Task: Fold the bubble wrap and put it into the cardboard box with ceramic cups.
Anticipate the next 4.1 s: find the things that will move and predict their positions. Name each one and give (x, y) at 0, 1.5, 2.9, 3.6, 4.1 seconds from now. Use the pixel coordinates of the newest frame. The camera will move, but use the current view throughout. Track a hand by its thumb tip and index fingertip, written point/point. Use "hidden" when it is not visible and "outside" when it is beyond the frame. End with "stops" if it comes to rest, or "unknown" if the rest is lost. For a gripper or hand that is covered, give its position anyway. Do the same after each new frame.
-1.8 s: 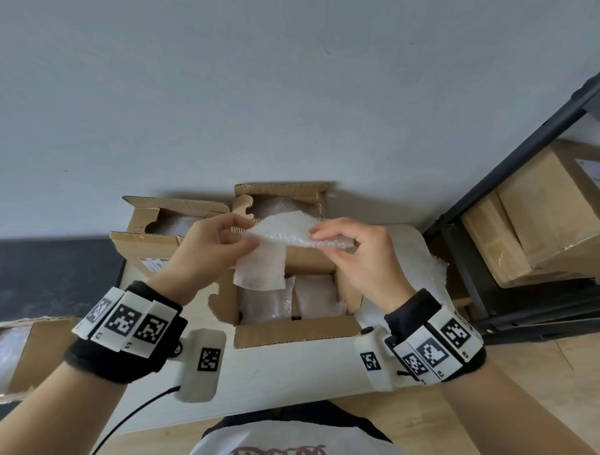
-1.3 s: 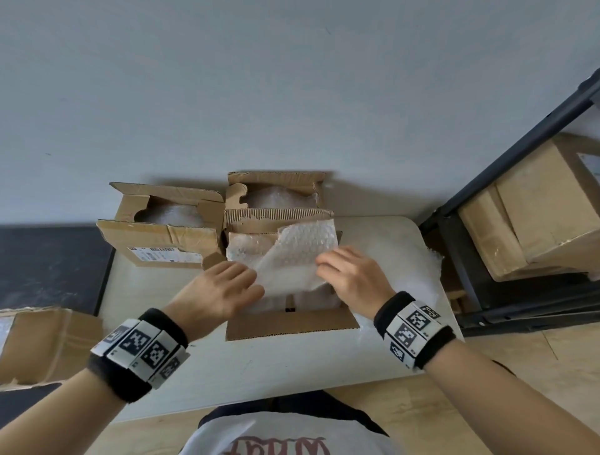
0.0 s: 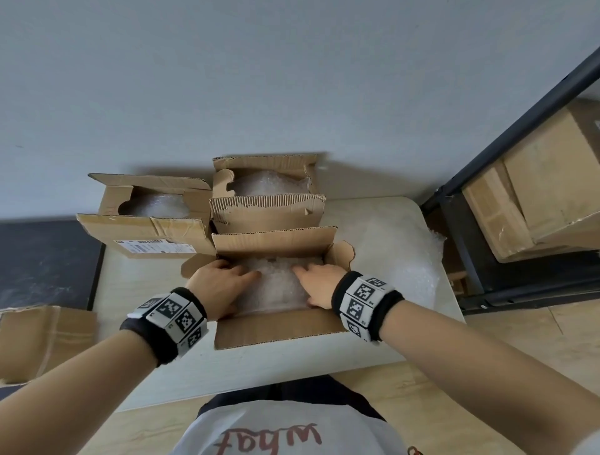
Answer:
bubble wrap sheet: (273, 285) (284, 279) stops
bubble wrap sheet: (398, 253) (401, 271) (418, 246) (291, 199) (237, 222)
left hand: (240, 300)/(260, 267) (267, 324)/(258, 308) (296, 291)/(294, 264) (232, 199)/(263, 174) (203, 183)/(241, 204)
right hand: (307, 299)/(295, 266) (395, 307)/(395, 307) (433, 212)/(436, 208) (351, 188)/(338, 178) (277, 190)/(279, 176)

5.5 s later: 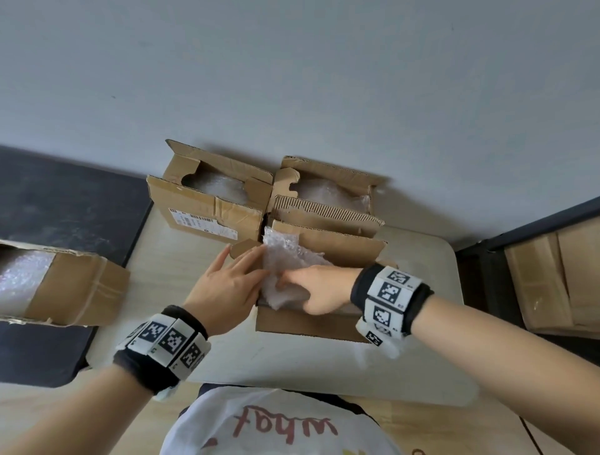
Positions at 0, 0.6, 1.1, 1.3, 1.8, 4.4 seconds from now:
bubble wrap sheet: (286, 267) (289, 288) (291, 279) (290, 285) (314, 288) (362, 312)
left hand: (263, 281)/(270, 277) (283, 316)/(265, 320) (260, 282)/(271, 261) (264, 278)/(270, 268) (295, 293)/(270, 306) (370, 223)/(369, 219)
right hand: (302, 301)/(278, 287) (282, 285)/(278, 281) (308, 304)/(293, 306) (311, 307)/(292, 302) (355, 304)/(329, 304) (432, 263)/(438, 263)

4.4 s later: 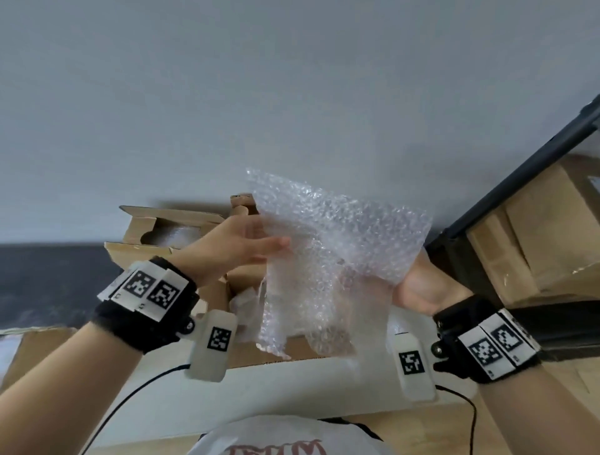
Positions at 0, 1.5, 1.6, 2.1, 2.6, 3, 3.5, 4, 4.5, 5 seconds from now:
bubble wrap sheet: (330, 258) (280, 277) (279, 248) (280, 311) (283, 318) (280, 318) (287, 312) stops
bubble wrap sheet: hidden hidden hidden hidden hidden hidden (375, 324) (372, 334) (387, 319) (405, 213)
left hand: (288, 240)/(294, 236) (228, 261)/(231, 237) (224, 248)/(224, 245) (217, 366)/(231, 356) (257, 334)/(266, 301) (257, 347)/(265, 319) (260, 346)/(252, 356) (256, 334)/(263, 336) (255, 329)/(261, 340) (289, 283)/(293, 238)
right hand: (355, 262)/(356, 261) (332, 262)/(336, 242) (344, 243)/(344, 233) (335, 334)/(326, 329) (313, 335)/(301, 299) (314, 323)/(306, 298) (366, 281)/(365, 280) (373, 339)/(379, 320) (412, 308)/(412, 308) (423, 258)/(408, 238)

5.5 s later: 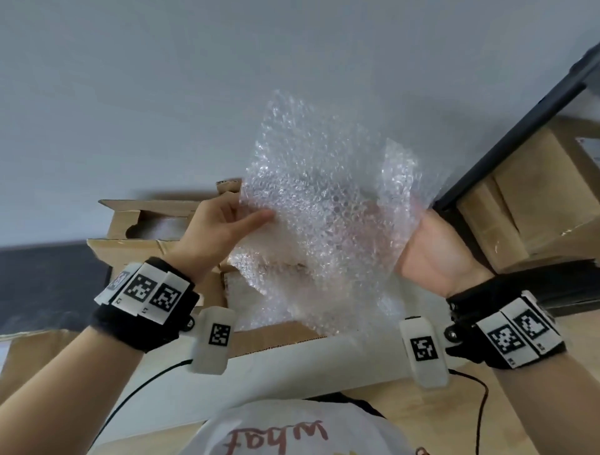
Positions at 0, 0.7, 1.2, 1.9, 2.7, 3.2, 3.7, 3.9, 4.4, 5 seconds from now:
bubble wrap sheet: (328, 216) (279, 244) (275, 282) (278, 295) (281, 299) (279, 297) (277, 294) (272, 276) stops
cardboard box with notched side flaps: (277, 314) (277, 314) (277, 314) (277, 314) (277, 314) (277, 314) (277, 314) (277, 314) (282, 297) (281, 290)
left hand: (271, 213)/(270, 216) (231, 222)/(226, 199) (215, 322)/(223, 320) (251, 321)/(251, 295) (242, 333)/(244, 290) (236, 312)/(254, 289) (231, 313)/(246, 298) (204, 320)/(195, 272) (215, 347)/(228, 296) (237, 318)/(224, 268)
right hand: (397, 193)/(353, 197) (338, 239)/(340, 217) (337, 300)/(332, 303) (323, 316)/(299, 279) (326, 303)/(310, 281) (330, 301)/(300, 272) (337, 285)/(301, 267) (363, 271)/(357, 250) (361, 321)/(334, 282) (328, 307)/(330, 280)

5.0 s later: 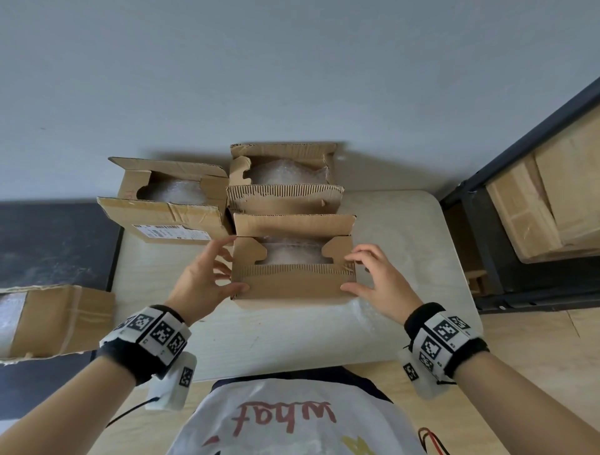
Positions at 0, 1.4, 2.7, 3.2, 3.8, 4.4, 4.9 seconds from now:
cardboard box with notched side flaps: (293, 264) (298, 241) (294, 239) stops
small cardboard box with torn tape marks: (47, 322) (47, 322) (47, 322) (33, 315) (162, 276) (183, 258) (187, 255)
left hand: (247, 288)/(236, 237) (263, 261)/(255, 231) outside outside (91, 306)/(86, 287) (130, 277)/(114, 280) (147, 264)/(127, 227)
right hand: (341, 284)/(345, 257) (337, 270)/(334, 228) (129, 294)/(124, 271) (59, 292)/(62, 280) (192, 244)/(182, 239) (185, 279)/(208, 260) (207, 267)/(198, 237)

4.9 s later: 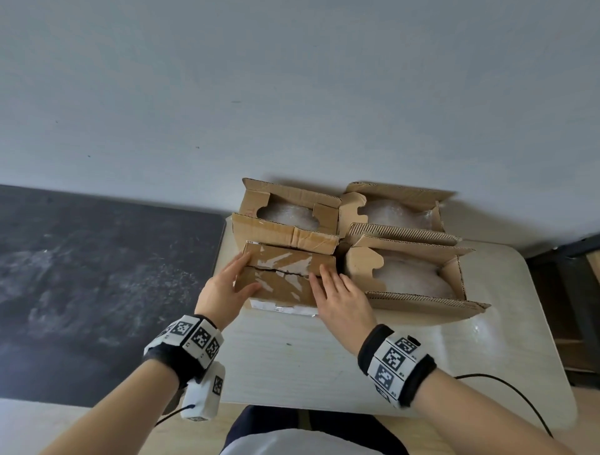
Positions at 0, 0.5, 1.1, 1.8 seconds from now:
small cardboard box with torn tape marks: (284, 277) (290, 276) (298, 280) (294, 276)
left hand: (261, 283)/(247, 245) (266, 245)/(245, 209) (284, 288)/(284, 252) (289, 297)/(284, 258)
right hand: (319, 296)/(313, 265) (319, 296)/(319, 265) (358, 300)/(339, 279) (359, 305)/(357, 273)

